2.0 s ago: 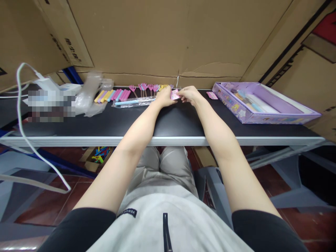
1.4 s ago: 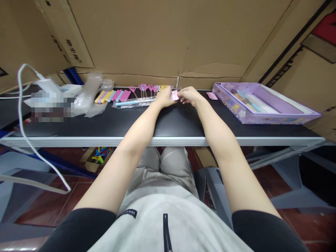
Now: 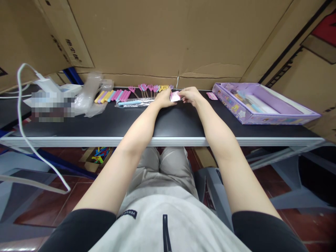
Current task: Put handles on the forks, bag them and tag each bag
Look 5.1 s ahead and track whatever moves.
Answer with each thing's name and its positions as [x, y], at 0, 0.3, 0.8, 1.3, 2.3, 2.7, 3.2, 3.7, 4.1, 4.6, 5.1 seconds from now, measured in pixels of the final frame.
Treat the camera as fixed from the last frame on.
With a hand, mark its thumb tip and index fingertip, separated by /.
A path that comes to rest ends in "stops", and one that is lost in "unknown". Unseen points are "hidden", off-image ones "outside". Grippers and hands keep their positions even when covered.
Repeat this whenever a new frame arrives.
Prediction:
pink label tag: [175, 97] [175, 95] [175, 95] [175, 96] [175, 94] [174, 77] [110, 55] [110, 67] [113, 65] [115, 69] [117, 66]
clear bag with blue fork: [144, 103] [144, 103] [144, 103] [144, 103] [154, 101] [155, 89] [136, 81] [138, 82] [140, 81] [141, 84] [143, 85]
left hand: [173, 105]/[172, 95] [174, 104]/[172, 95] [174, 104]/[172, 94] [175, 106]/[172, 95] [148, 104]/[148, 101] [150, 97]/[146, 94] [140, 79]/[135, 81] [140, 79]/[137, 79] [144, 79]/[141, 80] [146, 82]/[143, 83] [151, 87]/[147, 87]
right hand: [178, 95]/[179, 94] [175, 92]/[179, 92] [174, 93]/[177, 93] [176, 98]/[177, 96] [176, 95]/[178, 93] [174, 77]/[179, 83] [164, 92]/[170, 92] [160, 97]/[163, 95] [161, 98]/[163, 97] [161, 100]/[165, 99] [165, 104]/[167, 103]

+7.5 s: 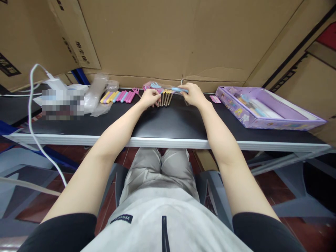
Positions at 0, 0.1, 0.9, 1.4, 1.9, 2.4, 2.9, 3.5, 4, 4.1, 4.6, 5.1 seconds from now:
pink label tag: [148, 85] [147, 84] [160, 82] [242, 95] hidden hidden hidden hidden hidden hidden hidden hidden
clear bag with blue fork: [166, 89] [166, 88] [180, 85] [270, 97] [262, 100] [257, 103] [255, 106] stops
left hand: [159, 96]/[160, 98] [156, 95]/[157, 98] [148, 98]/[150, 99] [149, 98]/[150, 99] stops
right hand: [178, 91]/[175, 88] [178, 92]/[175, 88] [196, 90]/[190, 83] [289, 103]/[285, 97] [265, 97]/[273, 96] [269, 100]/[267, 105] [254, 96]/[260, 96] [183, 77]/[180, 77] [173, 102]/[166, 100] stops

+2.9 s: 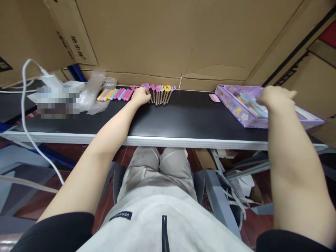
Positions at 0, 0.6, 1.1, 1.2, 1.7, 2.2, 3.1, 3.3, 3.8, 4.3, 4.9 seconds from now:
purple fork handle: [106, 94] [106, 94] [106, 94] [106, 94] [106, 94] [102, 97] [109, 78] [118, 74] [138, 80] [153, 102] [153, 102]
purple fork with metal shaft: [171, 94] [171, 94] [171, 94] [171, 94] [171, 94] [171, 93] [177, 95] [179, 96] [181, 95] [178, 86] [183, 85]
right hand: [254, 95]/[259, 96] [182, 74]/[179, 75] [172, 101]/[165, 98] [172, 101]/[165, 99] [173, 101]/[167, 99] [173, 101]/[167, 100] [179, 102]/[179, 98] [180, 102]/[181, 98] [180, 100]/[183, 97] [171, 93]/[172, 92] [175, 87]/[177, 88]

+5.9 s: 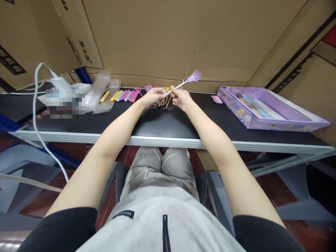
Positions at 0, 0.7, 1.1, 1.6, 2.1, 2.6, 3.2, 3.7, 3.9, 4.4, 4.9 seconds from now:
purple fork handle: [161, 98] [162, 98] [163, 98] [165, 104] [183, 108] [181, 108] [180, 107] [180, 107] [180, 107] [171, 105] [161, 102]
purple fork with metal shaft: [184, 83] [181, 87] [181, 85] [179, 88] [184, 95] [185, 98] [186, 98] [186, 98] [186, 98] [186, 96] [178, 84]
left hand: [167, 96]/[165, 97] [168, 96]/[166, 97] [169, 95]/[167, 96] [170, 96]/[169, 97] [150, 94]/[152, 95] [151, 94]/[153, 94] [151, 93]/[153, 96] [166, 98]/[167, 101] [176, 107]/[177, 107] [182, 103]/[183, 101] [170, 94]/[170, 93]
right hand: [169, 85]/[174, 91] [174, 86]/[179, 90] [172, 84]/[178, 90] [172, 92]/[173, 94] [183, 98]/[182, 99] [187, 96]/[188, 97] [194, 102]/[196, 99] [187, 101]/[187, 98] [187, 102]/[186, 99] [192, 102]/[190, 100] [193, 100]/[191, 98]

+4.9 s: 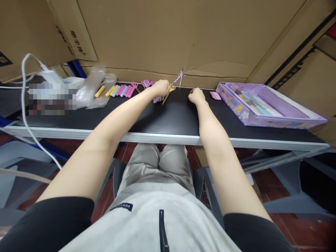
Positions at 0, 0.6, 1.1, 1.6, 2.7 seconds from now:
purple fork handle: [159, 98] [151, 91] [153, 90] [154, 90] [142, 84]
purple fork with metal shaft: [176, 79] [167, 88] [173, 84] [174, 84] [184, 75]
left hand: [168, 90]/[167, 89] [154, 90]/[156, 90] [159, 90]/[159, 90] [160, 91]/[159, 92] [148, 84]/[148, 85]
right hand: [192, 96]/[189, 94] [186, 91]/[182, 89] [169, 82]/[170, 86] [169, 81]/[172, 85] [201, 65]/[201, 74]

